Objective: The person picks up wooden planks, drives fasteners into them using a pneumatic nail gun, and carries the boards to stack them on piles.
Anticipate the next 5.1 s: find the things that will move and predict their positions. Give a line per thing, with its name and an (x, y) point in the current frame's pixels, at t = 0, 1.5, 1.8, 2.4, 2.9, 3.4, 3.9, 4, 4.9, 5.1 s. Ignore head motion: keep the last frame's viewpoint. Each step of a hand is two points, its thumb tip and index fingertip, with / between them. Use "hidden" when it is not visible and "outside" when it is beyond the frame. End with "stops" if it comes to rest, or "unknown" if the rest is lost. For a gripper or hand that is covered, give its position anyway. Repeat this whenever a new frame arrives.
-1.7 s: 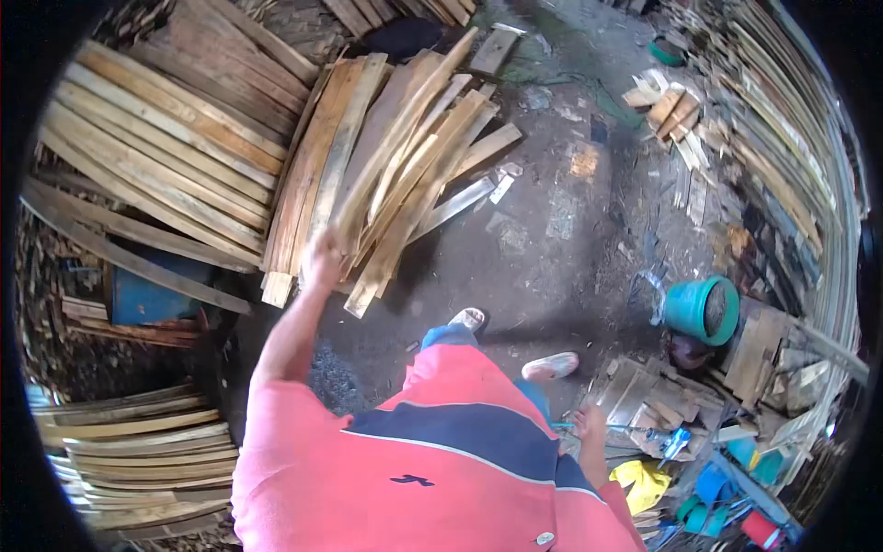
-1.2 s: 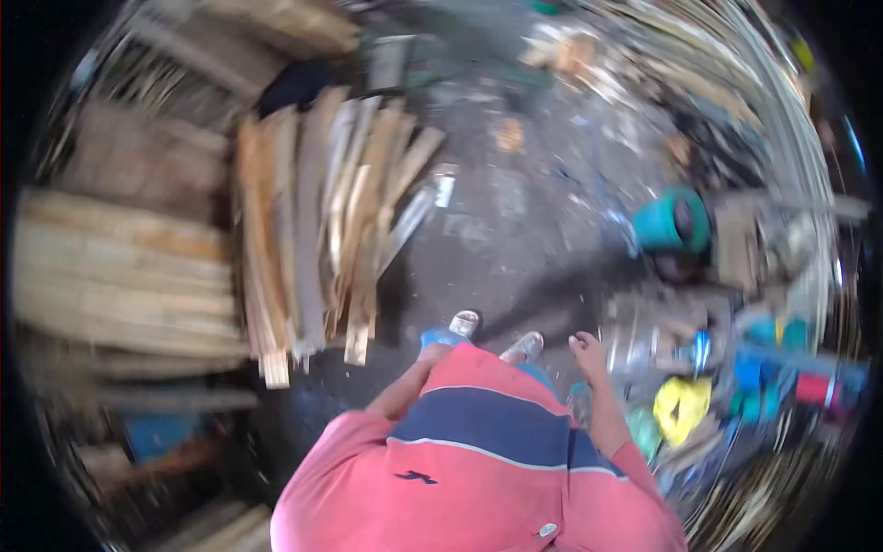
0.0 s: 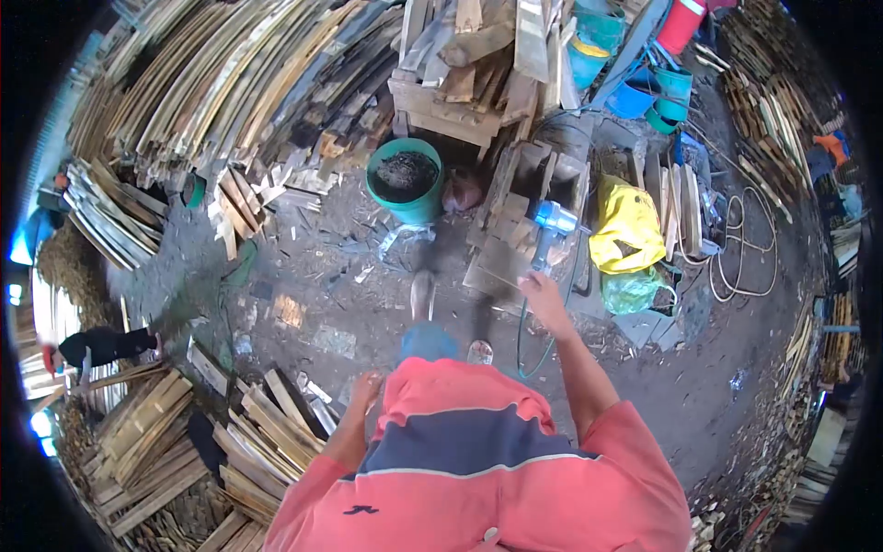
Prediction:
pale wooden plank with dark markings: (531, 34) (531, 34) (531, 34) (531, 34) (531, 34) (531, 34) (531, 34) (532, 30) (508, 70) (513, 100)
crumpled clear plastic scrap: (397, 239) (397, 239) (397, 239) (365, 178) hidden hidden hidden hidden hidden hidden
left hand: (384, 376)/(380, 369) (300, 280)/(294, 271) (289, 283)/(282, 272) (286, 280)/(280, 270) (295, 283)/(290, 274) (333, 228)/(333, 224) (304, 279)/(303, 276) (318, 269)/(316, 267) (466, 70)/(485, 88) (501, 57)/(528, 76)
right hand: (522, 281)/(526, 278) (410, 240)/(423, 236) (392, 236)/(407, 229) (369, 188)/(376, 176) (383, 286)/(393, 286) (441, 193)/(450, 197) (489, 72)/(512, 62) (505, 68)/(530, 54) (437, 247)/(451, 265) (430, 313)/(445, 320)

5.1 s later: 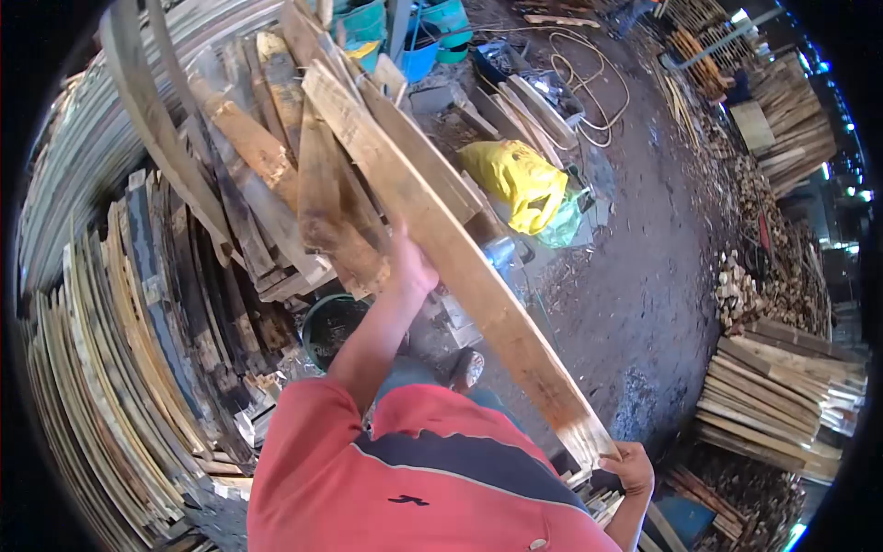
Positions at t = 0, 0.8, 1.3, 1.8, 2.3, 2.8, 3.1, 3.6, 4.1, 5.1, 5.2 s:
pale wooden plank with dark markings: (448, 248) (619, 308) (573, 308) (456, 284) (438, 278) (432, 276) (433, 276) (436, 273) (435, 273) (446, 245) (445, 243)
blue and silver pneumatic nail gun: (499, 257) (499, 257) (499, 257) (498, 259) (494, 260) (520, 216) (517, 206) (512, 197) (507, 193) (520, 250) (516, 251)
left hand: (396, 211)/(440, 208) (637, 346)/(631, 312) (504, 408)/(489, 367) (461, 378)/(425, 355) (425, 332)/(405, 305) (411, 332)/(393, 302) (411, 335)/(393, 301) (413, 331)/(397, 300) (412, 329)/(397, 300) (440, 291)/(417, 261) (432, 292)/(408, 267)
right hand: (603, 464)/(600, 452) (684, 312)/(671, 299) (630, 282)/(614, 276) (503, 281)/(512, 266) (504, 276)/(517, 255) (518, 237)/(520, 240) (514, 227)/(517, 230) (511, 219)/(514, 222) (505, 214)/(510, 216) (523, 276)/(526, 278) (520, 277)/(522, 278)

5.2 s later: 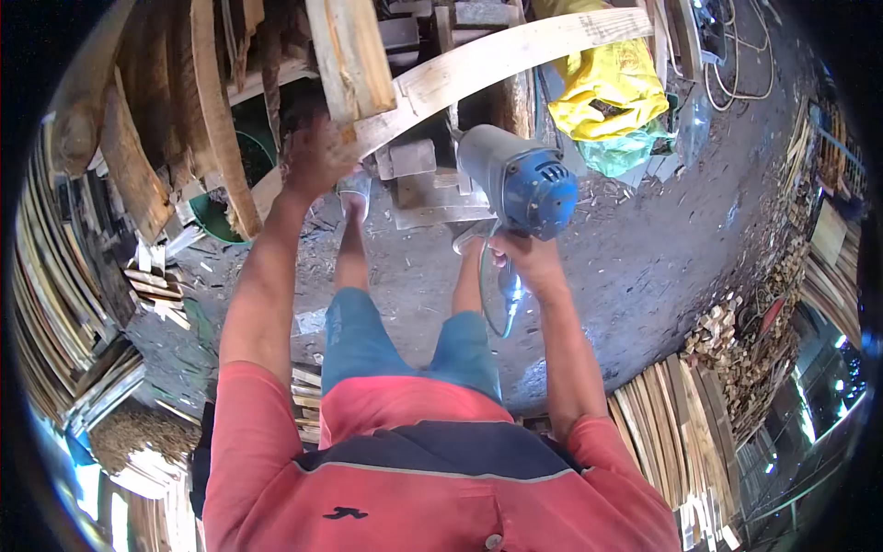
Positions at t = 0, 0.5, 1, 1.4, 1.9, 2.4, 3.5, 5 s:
pale wooden plank with dark markings: (428, 90) (388, 131) (375, 130) (379, 135) (440, 86) (494, 70) (328, 168) (333, 219)
blue and silver pneumatic nail gun: (521, 186) (479, 167) (470, 163) (456, 142) (465, 216) (459, 214) (573, 82) (483, 132)
left hand: (353, 172)/(329, 118) (344, 169)/(327, 130) (350, 175)/(332, 126) (342, 174)/(329, 131) (386, 154)/(356, 110) (413, 146)/(403, 101) (235, 329)/(217, 292) (262, 396)/(273, 345)
right hand: (498, 240)/(500, 244) (461, 220)/(466, 214) (452, 216)/(458, 222) (437, 192)/(440, 192) (469, 251)/(474, 231) (461, 252)/(465, 237) (530, 115)/(531, 124) (471, 181)/(489, 164)

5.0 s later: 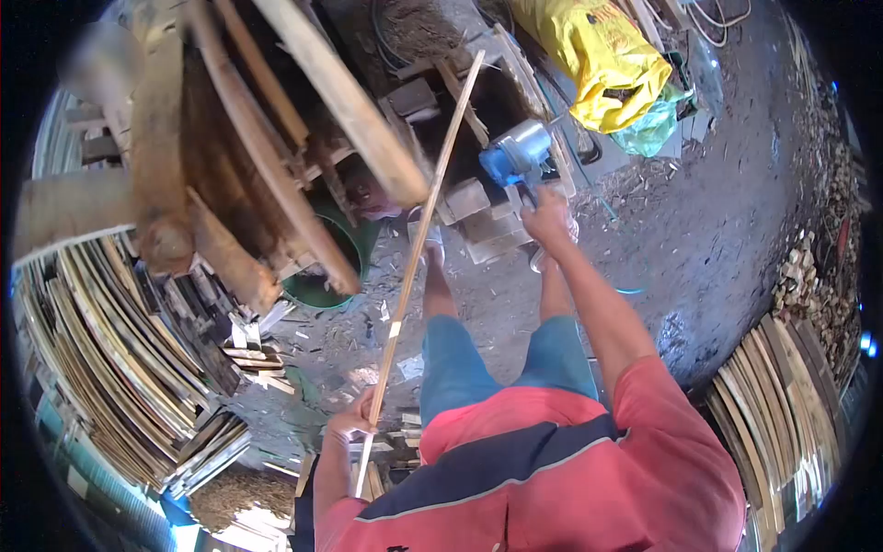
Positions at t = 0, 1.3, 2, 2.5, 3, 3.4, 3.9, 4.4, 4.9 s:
pale wooden plank with dark markings: (413, 269) (569, 446) (519, 531) (451, 538) (464, 403) (392, 288) (392, 242) stops
blue and silver pneumatic nail gun: (517, 159) (528, 168) (528, 168) (528, 168) (528, 168) (520, 161) (517, 157) (565, 88) (562, 86)
left hand: (376, 432)/(381, 388) (484, 503)/(474, 491) (526, 534)/(487, 531) (456, 536)/outside (473, 447)/(435, 437) (397, 341)/(353, 302) (386, 288)/(359, 242) stops
right hand: (523, 205)/(533, 185) (538, 478)/(545, 464) (532, 529)/(552, 523) (569, 482)/(572, 473) (590, 392)/(594, 374) (537, 241)/(549, 219) (534, 193)/(551, 156) (555, 131)/(550, 130) (552, 122)/(548, 127)

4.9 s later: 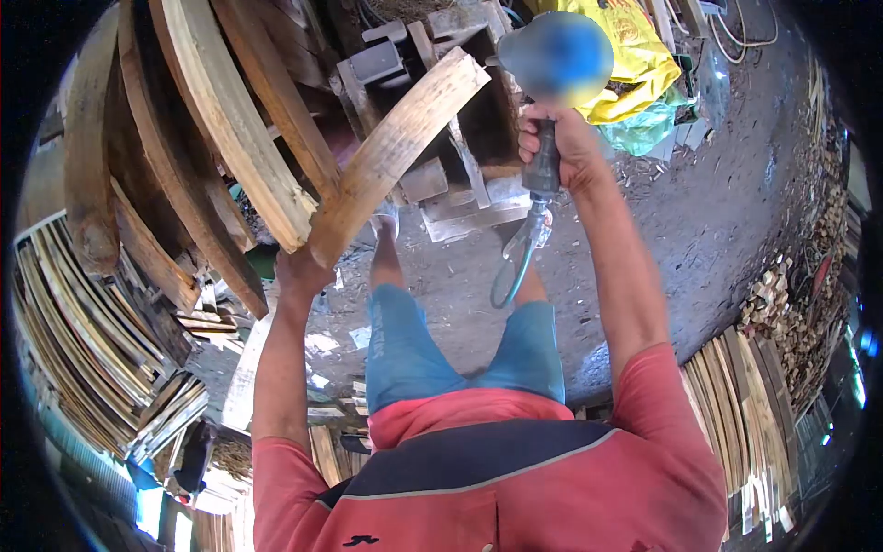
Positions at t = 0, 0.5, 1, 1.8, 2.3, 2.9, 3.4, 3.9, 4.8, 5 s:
pale wooden plank with dark markings: (344, 218) (342, 216) (346, 216) (486, 465) (526, 469) (495, 520) (477, 454) (477, 454) hidden hidden
blue and silver pneumatic nail gun: (552, 69) (539, 62) (513, 136) (506, 175) stops
left hand: (326, 269)/(302, 220) (325, 267)/(299, 218) (337, 288)/(304, 235) (427, 503)/(464, 454) (471, 479)/(429, 475) (546, 483)/(533, 490) (512, 486)/(515, 478) (531, 441)/(529, 435) (493, 422)/(483, 415) (458, 382)/(454, 374)
right hand: (531, 109)/(526, 115) (512, 99)/(519, 108) (524, 178)/(547, 152) (456, 483)/(423, 439) (511, 477)/(503, 467) (509, 518)/(503, 515) (515, 437)/(502, 432) (610, 355)/(614, 347) (584, 344)/(588, 332) (511, 396)/(505, 377)

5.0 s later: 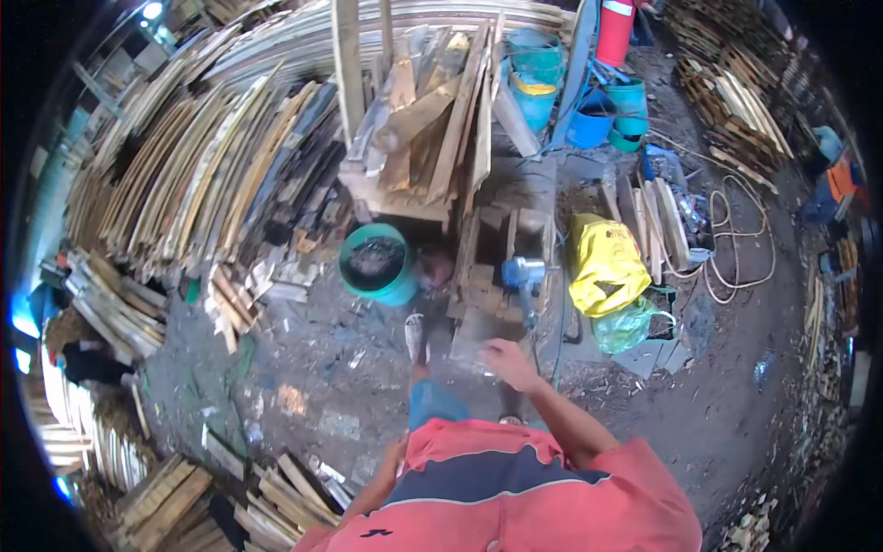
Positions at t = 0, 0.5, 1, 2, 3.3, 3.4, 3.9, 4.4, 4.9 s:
blue and silver pneumatic nail gun: (524, 279) (524, 279) (524, 279) (524, 279) (523, 261) (522, 264) (520, 245) (539, 260) (522, 251)
reddish-brown wooden plank: (459, 110) (436, 103) (441, 92) (557, 209) (515, 222) (521, 218) (523, 216) (493, 241) (448, 258)
left hand: (407, 451)/(405, 452) (343, 290)/(347, 294) (427, 205)/(440, 216) (480, 275)/(489, 239) (446, 280)/(446, 247) (446, 279)/(446, 247) (445, 277)/(446, 247) (375, 282)/(379, 259) (358, 292)/(362, 268)
right hand: (484, 354)/(484, 347) (435, 182)/(447, 191) (475, 233)/(478, 243) (502, 326)/(508, 323) (500, 278)/(502, 278) (497, 279)/(499, 281) (499, 265)/(502, 267) (516, 276)/(515, 279) (501, 268)/(502, 269)

